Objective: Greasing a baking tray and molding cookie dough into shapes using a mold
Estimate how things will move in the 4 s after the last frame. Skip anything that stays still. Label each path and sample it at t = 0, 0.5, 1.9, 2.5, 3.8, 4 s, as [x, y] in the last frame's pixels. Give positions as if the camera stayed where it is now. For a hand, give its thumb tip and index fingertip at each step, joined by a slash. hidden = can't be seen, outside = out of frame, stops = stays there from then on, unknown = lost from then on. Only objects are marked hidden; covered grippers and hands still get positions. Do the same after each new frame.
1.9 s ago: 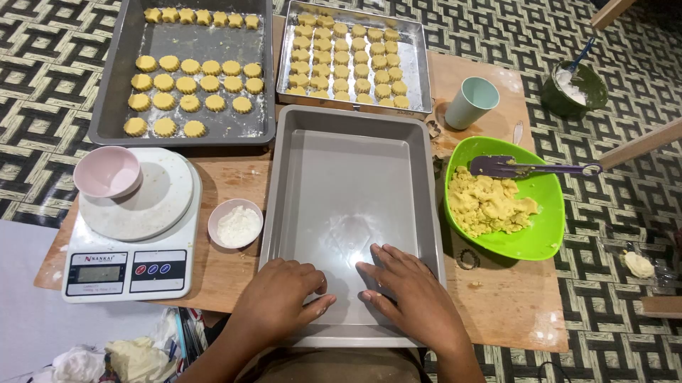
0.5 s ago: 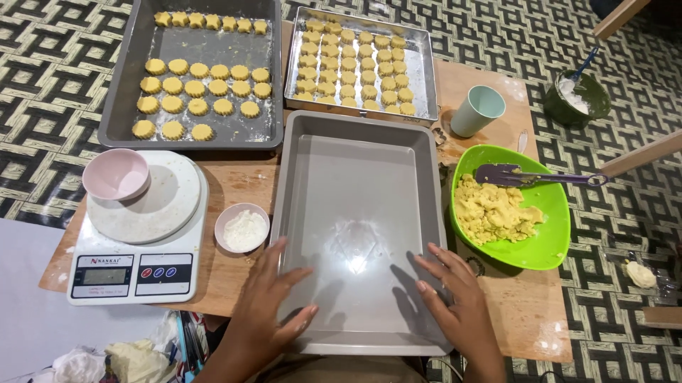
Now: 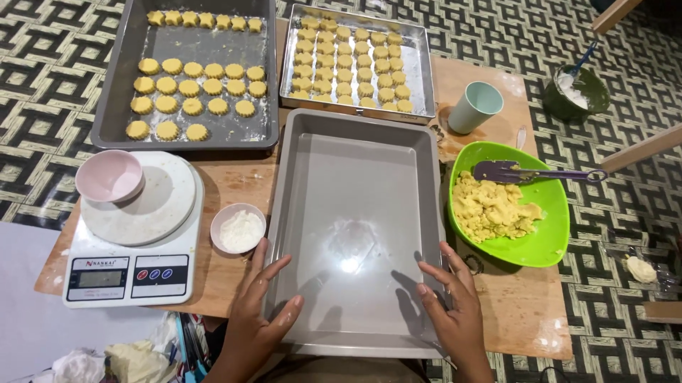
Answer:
purple spatula: [532, 174] [532, 174] [529, 172] [569, 201] [569, 185] [567, 194]
left hand: [299, 300]/[290, 259] [313, 307]/[306, 263] [458, 198]/[448, 161] [457, 178]/[454, 158] stops
right hand: [423, 286]/[419, 266] [401, 293]/[395, 269] [536, 179]/[543, 162] [592, 231]/[590, 227] [541, 216]/[543, 202] [517, 263]/[516, 226]

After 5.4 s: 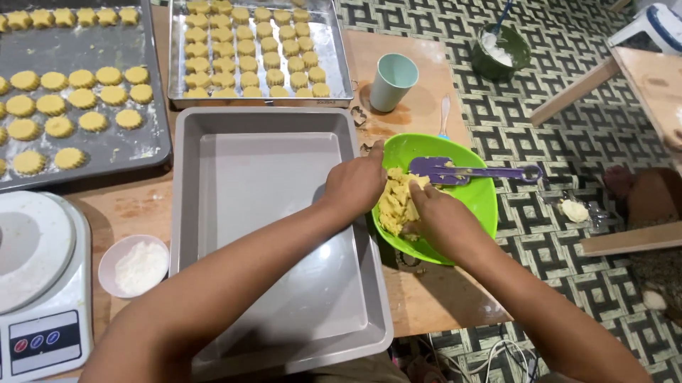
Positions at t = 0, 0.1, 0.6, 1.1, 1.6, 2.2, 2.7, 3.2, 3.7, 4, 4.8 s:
yellow cookie dough: [401, 198] [399, 200] [414, 206] [393, 212] [414, 196] [391, 205] [394, 211] [418, 206] [403, 217] [422, 201] [421, 205]
right hand: [408, 231]/[413, 186] [419, 224]/[417, 198] [487, 166]/[484, 139] [391, 224]/[384, 185] [414, 180]/[412, 159] [386, 233]/[385, 176] [406, 213]/[399, 194] [434, 192]/[419, 187] [388, 214]/[389, 181] [401, 161]/[412, 147] [423, 191]/[417, 159]

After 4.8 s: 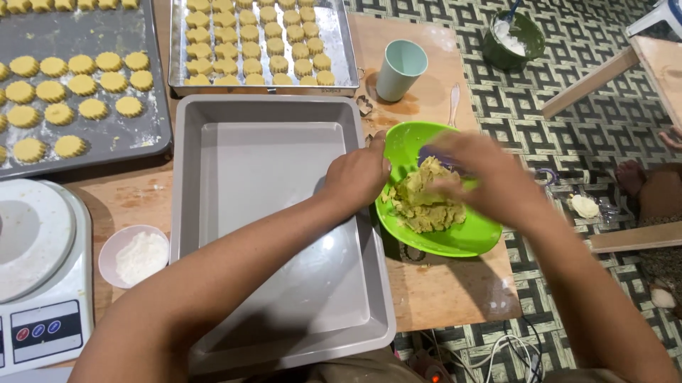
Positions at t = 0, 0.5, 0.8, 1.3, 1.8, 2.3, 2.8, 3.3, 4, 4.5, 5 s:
yellow cookie dough: [425, 196] [418, 201] [426, 200] [404, 200] [426, 193] [417, 194] [426, 190] [425, 193] stops
left hand: [380, 158]/[378, 134] [378, 156]/[376, 134] [381, 160]/[376, 135] [380, 159]/[377, 135] [381, 161]/[376, 133] [380, 159]/[377, 133] [379, 159]/[376, 133] [379, 160]/[377, 135] [328, 220]/[317, 225] [263, 342]/[276, 314] [272, 343]/[281, 312]
right hand: [427, 182]/[421, 148] [397, 169]/[407, 165] [471, 151]/[466, 153] [390, 212]/[396, 186] [444, 131]/[446, 137] [409, 197]/[410, 158] [409, 156]/[417, 143] [456, 181]/[456, 169] [440, 221]/[452, 210] [448, 254]/[457, 250] [414, 277]/[420, 271]

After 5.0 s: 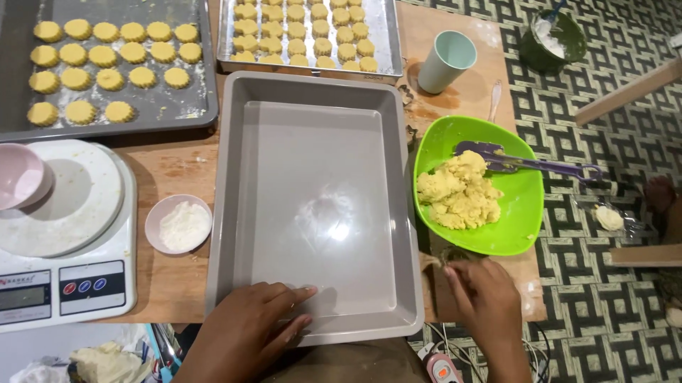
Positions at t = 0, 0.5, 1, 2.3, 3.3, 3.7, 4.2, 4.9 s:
round fluted metal cookie cutter: [455, 259] [349, 295] [349, 295] [345, 304] [327, 259] [325, 258] [324, 260] [275, 187]
left hand: [306, 322]/[315, 294] [305, 319]/[314, 288] [306, 319]/[313, 288] [323, 292]/[329, 295] [336, 331]/[323, 270] [330, 322]/[318, 270] [322, 277]/[329, 238] [284, 206]/[281, 173]
right hand: [446, 274]/[452, 269] [407, 285]/[398, 258] [459, 281]/[444, 255] [512, 241]/[513, 227] [558, 244]/[570, 210] [474, 183]/[465, 151] [492, 153]/[492, 141] [501, 165]/[494, 145]

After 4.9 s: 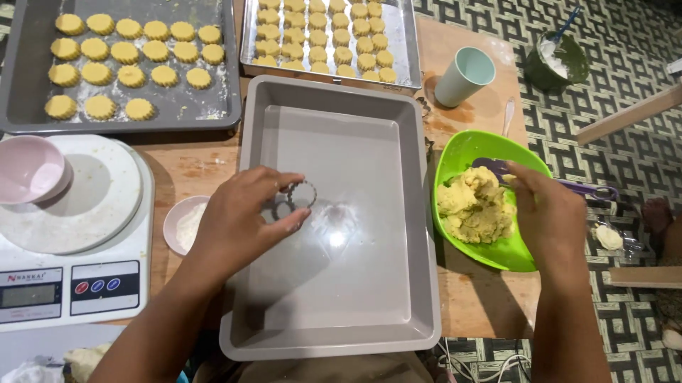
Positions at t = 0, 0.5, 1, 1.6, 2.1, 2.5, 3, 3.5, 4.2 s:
round fluted metal cookie cutter: [300, 195] [288, 188] [285, 184] [292, 213] [300, 248] [153, 277] [194, 256] [199, 252] [208, 247]
small pink bowl of flour: [188, 224] [188, 224] [188, 224] [188, 224] [188, 224] [188, 224] [232, 183] [328, 215] [313, 198]
left hand: [304, 214]/[303, 180] [292, 203]/[287, 176] [294, 199]/[283, 173] [303, 221]/[296, 202] [312, 268]/[305, 236] [182, 288]/[147, 263] [212, 265]/[192, 247] [293, 266]/[272, 157] [319, 237]/[306, 169]
right hand: [518, 181]/[511, 161] [431, 192]/[423, 185] [290, 209]/[305, 159] [333, 143]/[329, 122] [306, 279]/[294, 230] [245, 250]/[240, 208] [240, 230]/[201, 129] [314, 267]/[316, 166] [377, 209]/[376, 157]

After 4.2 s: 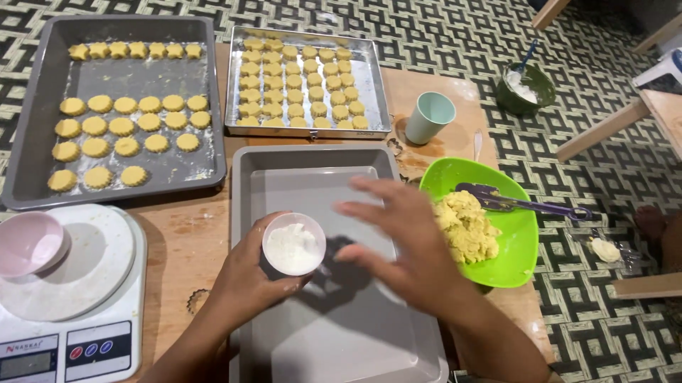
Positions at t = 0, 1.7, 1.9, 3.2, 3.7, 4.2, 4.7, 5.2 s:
small pink bowl of flour: [294, 244] [284, 202] [273, 201] [269, 199] [270, 199] [256, 191] [255, 185] [335, 239]
blue silicone brush with clear handle: [477, 147] [413, 209] [377, 213] [350, 233] [318, 241] [316, 225] [309, 218] [402, 303]
left hand: [302, 281]/[286, 217] [293, 239]/[268, 176] [282, 229]/[257, 170] [283, 215]/[246, 175] [286, 211]/[245, 174] [276, 212]/[230, 169] [280, 212]/[229, 164] [340, 267]/[318, 210]
right hand: [342, 252]/[339, 205] [458, 209]/[424, 194] [382, 224]/[377, 209] [351, 260]/[342, 251] [329, 267]/[317, 251] [317, 251]/[306, 233] [316, 238]/[303, 223] [416, 328]/[405, 310]

